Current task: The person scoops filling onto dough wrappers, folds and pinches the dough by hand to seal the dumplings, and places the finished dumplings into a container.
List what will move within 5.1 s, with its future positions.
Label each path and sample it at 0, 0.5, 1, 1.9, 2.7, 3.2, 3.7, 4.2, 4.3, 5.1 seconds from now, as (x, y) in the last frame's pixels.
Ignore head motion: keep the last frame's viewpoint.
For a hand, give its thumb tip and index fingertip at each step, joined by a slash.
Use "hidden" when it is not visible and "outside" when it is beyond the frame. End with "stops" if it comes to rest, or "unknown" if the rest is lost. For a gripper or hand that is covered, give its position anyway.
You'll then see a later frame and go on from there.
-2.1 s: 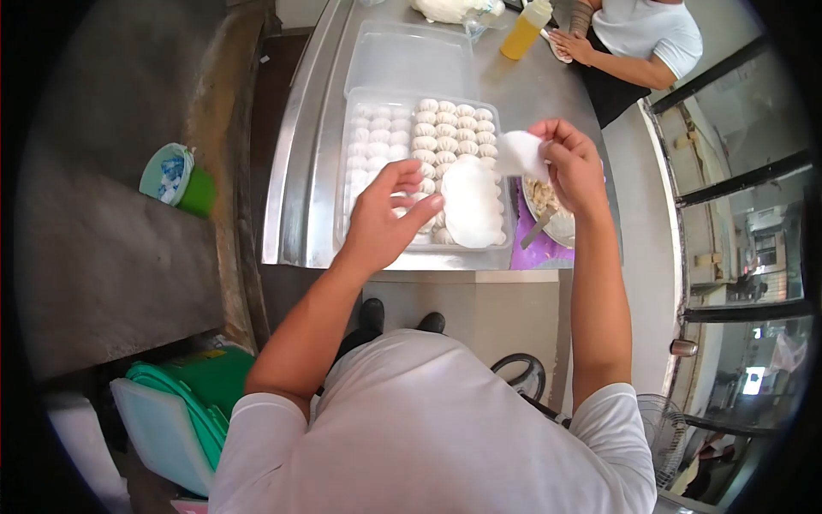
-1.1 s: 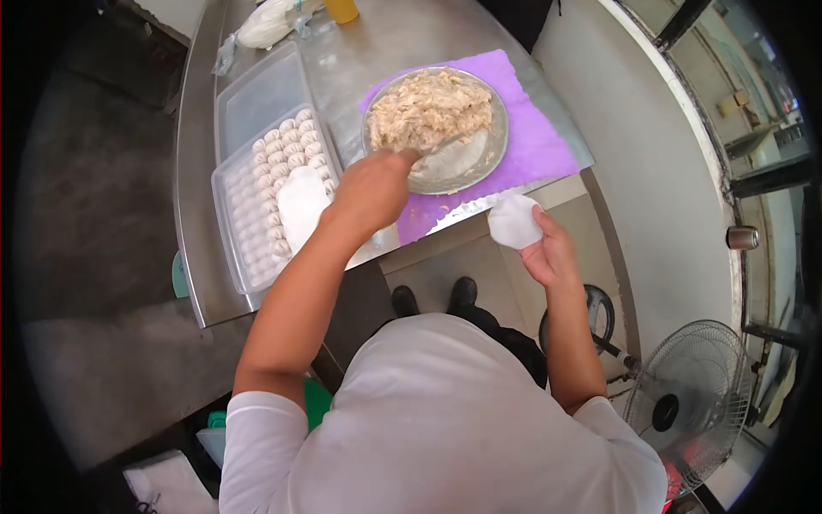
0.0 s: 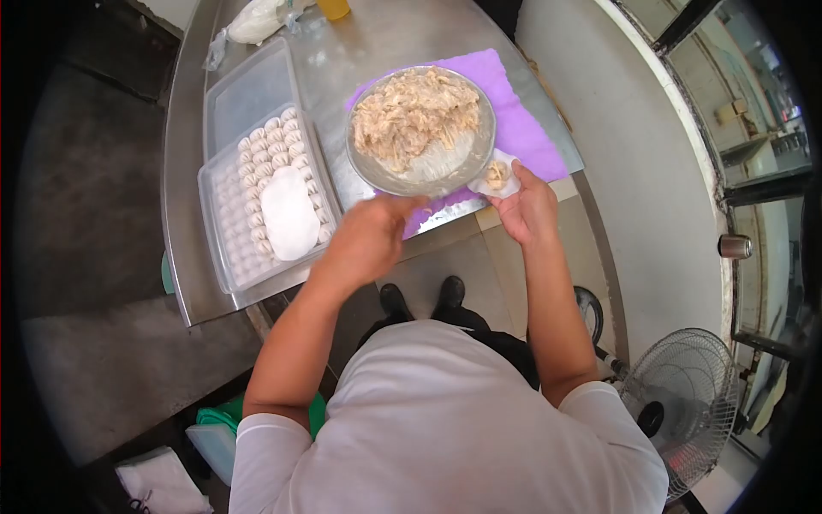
white dough wrapper (dumpling): (496, 175) (494, 188) (491, 199) (350, 257) (232, 435) (219, 452) (219, 457) (222, 455) (223, 456) (230, 456)
flat metal filling knife: (443, 197) (468, 200) (455, 205) (386, 186) stops
left hand: (400, 220)/(426, 199) (418, 223)/(444, 206) (393, 229)/(429, 205) (333, 291)/(336, 249) (250, 442)/(217, 421) (232, 460)/(210, 445) (234, 463)/(210, 450) (233, 468)/(214, 447) (240, 465)/(217, 451) (235, 461)/(225, 444)
right hand: (517, 160)/(499, 152) (521, 166)/(497, 164) (515, 173)/(490, 174) (385, 280)/(371, 236) (248, 436)/(231, 426) (231, 458)/(222, 452) (222, 461)/(213, 454) (230, 463)/(224, 458) (227, 465)/(222, 458) (230, 456)/(225, 450)

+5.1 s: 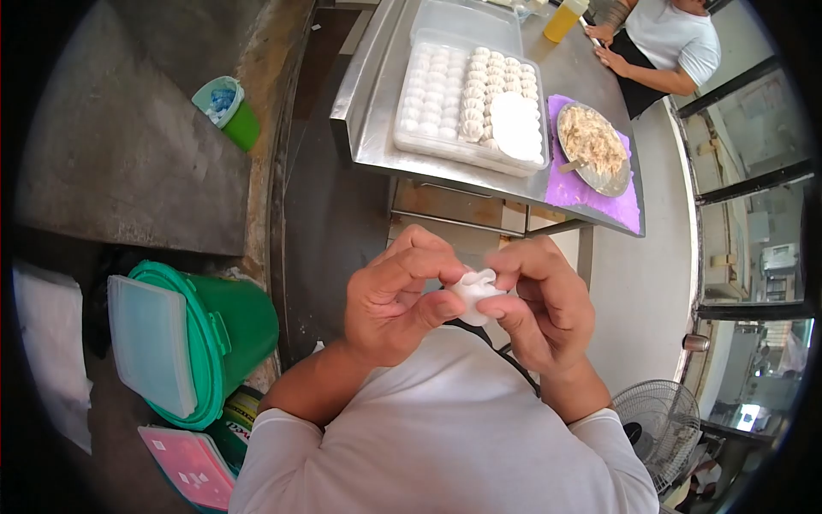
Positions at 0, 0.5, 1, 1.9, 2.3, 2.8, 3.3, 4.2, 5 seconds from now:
white dough wrapper (dumpling): (474, 296) (524, 262) (553, 189) (440, 114) (452, 123) (473, 139) stops
stack of white dough wrappers: (516, 126) (516, 126) (516, 126) (505, 123) (497, 130) (502, 128) (514, 125) (512, 131) (513, 132)
left hand: (465, 312)/(463, 273) (524, 260)/(520, 232) (559, 175)/(556, 157) (445, 114)/(442, 96) (454, 122)/(454, 108) (475, 144)/(479, 130) (498, 110)/(457, 96) (461, 71)/(456, 89) (444, 64)/(441, 85)
right hand: (482, 293)/(495, 275) (534, 261)/(540, 243) (588, 195)/(577, 181) (483, 126)/(497, 77) (476, 138)/(479, 87) (487, 123)/(494, 86) (532, 121)/(539, 108) (509, 114)/(516, 110) (521, 105)/(519, 105)

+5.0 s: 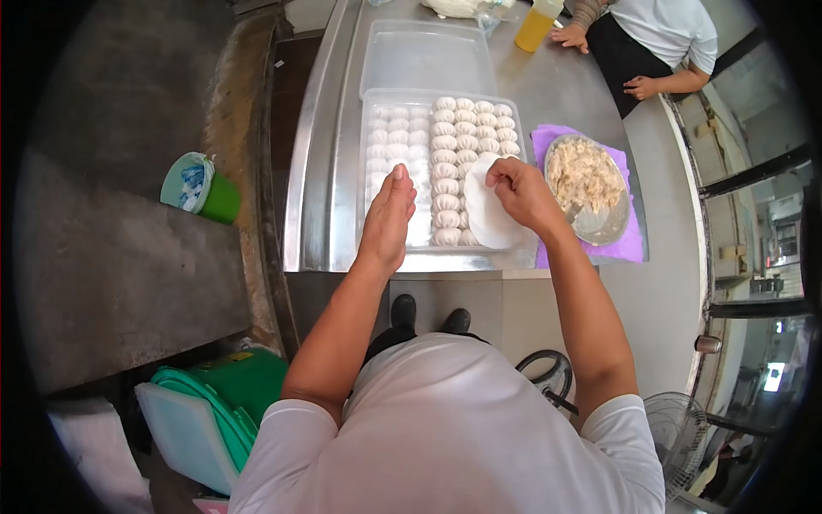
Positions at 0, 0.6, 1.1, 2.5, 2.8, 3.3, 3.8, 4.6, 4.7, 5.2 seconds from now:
white dough wrapper (dumpling): hidden (532, 167) (540, 165) (623, 276) (626, 269) (626, 260) (627, 254) stops
stack of white dough wrappers: (493, 203) (501, 194) (520, 182) (497, 196) stops
flat metal filling knife: (572, 215) (572, 215) (572, 215) (600, 211) (598, 217) (603, 217) (591, 213) (598, 210) (592, 217) (596, 222)
left hand: (395, 167)/(401, 171) (410, 181)/(418, 182) (504, 171)/(486, 124) (585, 221)/(590, 208) (580, 224)/(587, 213) (586, 218)/(593, 208) (572, 223)/(575, 213) (588, 220)/(593, 215) (578, 217)/(582, 211) (583, 231)/(587, 222)
right hand: (498, 182)/(496, 181) (540, 154)/(537, 151) (551, 151)/(546, 145) (632, 265)/(621, 261) (639, 262)/(629, 255) (640, 255)/(630, 249) (640, 247)/(631, 241) stops

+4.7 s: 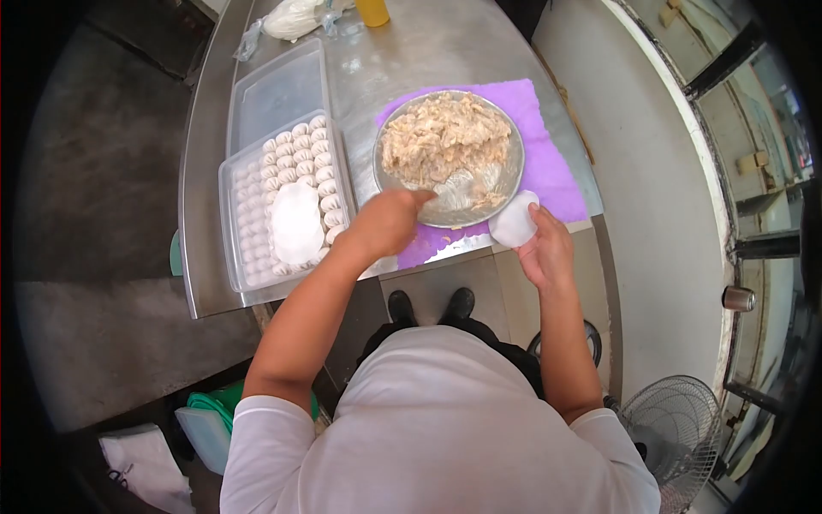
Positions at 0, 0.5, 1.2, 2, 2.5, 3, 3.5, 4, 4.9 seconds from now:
white dough wrapper (dumpling): (514, 220) (515, 218) (514, 218) (512, 216) (516, 214) (520, 226) (514, 227) (509, 233) (405, 253)
flat metal filling knife: (441, 194) (431, 204) (449, 193) (464, 217) (477, 219) (488, 230) (477, 235) (485, 238) (416, 201)
left hand: (408, 204)/(423, 192) (397, 225)/(415, 208) (413, 214)/(430, 201) (428, 249)/(445, 228) (441, 246)/(464, 221) (434, 254)/(464, 236) (431, 257)/(460, 237) (426, 263)/(458, 241) (379, 266)/(391, 247)
right hand: (534, 204)/(520, 197) (536, 201)/(521, 196) (535, 197)/(519, 192) (534, 196)/(515, 192) (544, 195)/(520, 188) (549, 207)/(524, 201) (552, 205)/(520, 200) (545, 208)/(512, 205) (425, 280)/(417, 238)

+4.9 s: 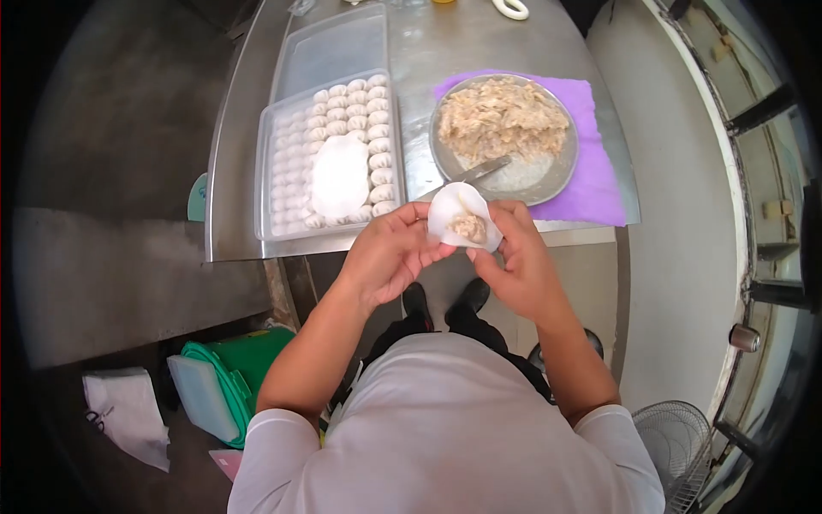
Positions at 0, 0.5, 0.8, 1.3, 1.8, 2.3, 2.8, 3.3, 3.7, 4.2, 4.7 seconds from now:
white dough wrapper (dumpling): (462, 218) (284, 338) (227, 370) (209, 397) (212, 398) (215, 398) (212, 397) (217, 402) (218, 405) (223, 406) (246, 382)
left hand: (436, 226)/(448, 211) (314, 363)/(285, 317) (242, 390)/(217, 358) (226, 410)/(202, 386) (218, 417)/(202, 394) (228, 414)/(207, 394) (217, 411)/(201, 393) (216, 413)/(204, 396) (213, 415)/(204, 398) (218, 413)/(210, 399) (241, 382)/(230, 373)
right hand: (477, 250)/(476, 206) (305, 362)/(294, 292) (245, 387)/(230, 353) (207, 403)/(199, 394) (219, 406)/(206, 400) (216, 404)/(202, 401) (217, 405)/(204, 401) (221, 409)/(211, 406) (220, 410)/(215, 407) (220, 412)/(217, 408) (245, 383)/(235, 378)

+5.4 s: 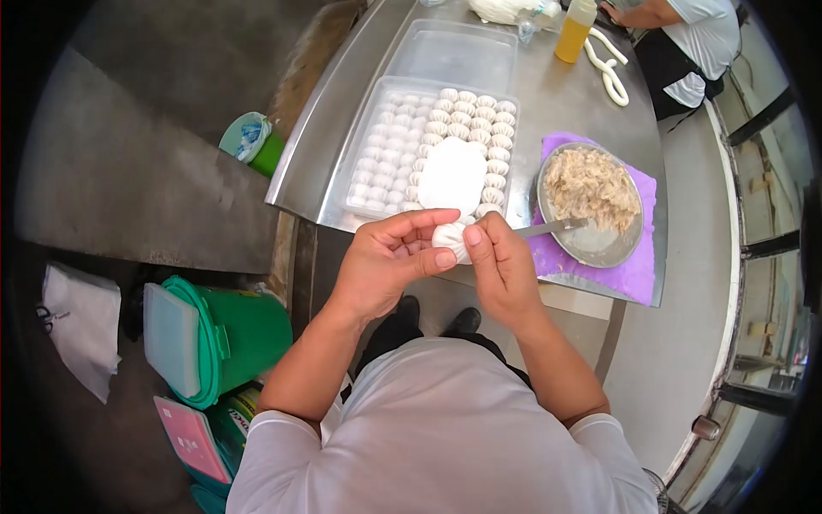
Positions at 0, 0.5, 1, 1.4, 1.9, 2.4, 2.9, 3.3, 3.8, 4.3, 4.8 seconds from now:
white dough wrapper (dumpling): (453, 240) (409, 113) (429, 91) stops
white dough wrapper: hidden hidden hidden hidden hidden (447, 187) (457, 148) (465, 159) (455, 172) (460, 175) (544, 188)
stack of white dough wrappers: (452, 176) (452, 176) (452, 176) (452, 176) (452, 176) (448, 187) (453, 152) (457, 164) (448, 173) (454, 176) (441, 157)
left hand: (450, 254)/(454, 214) (411, 122)/(408, 104) (425, 93)/(430, 84) (423, 99)/(426, 84) (399, 125)/(397, 113) (390, 173)/(392, 165) (400, 144)/(400, 151) (412, 141)/(440, 133) (452, 165)/(465, 158) (456, 165)/(470, 160) (424, 138)/(425, 115)
right hand: (469, 231)/(475, 249) (467, 170)/(464, 171) (456, 186)/(456, 187) (458, 185)/(460, 185) (455, 143)/(449, 134) (442, 156)/(438, 145) (479, 135)/(468, 128) (487, 130)/(475, 124) (463, 165)/(476, 165) (471, 167)/(483, 161) (575, 195)/(563, 167)

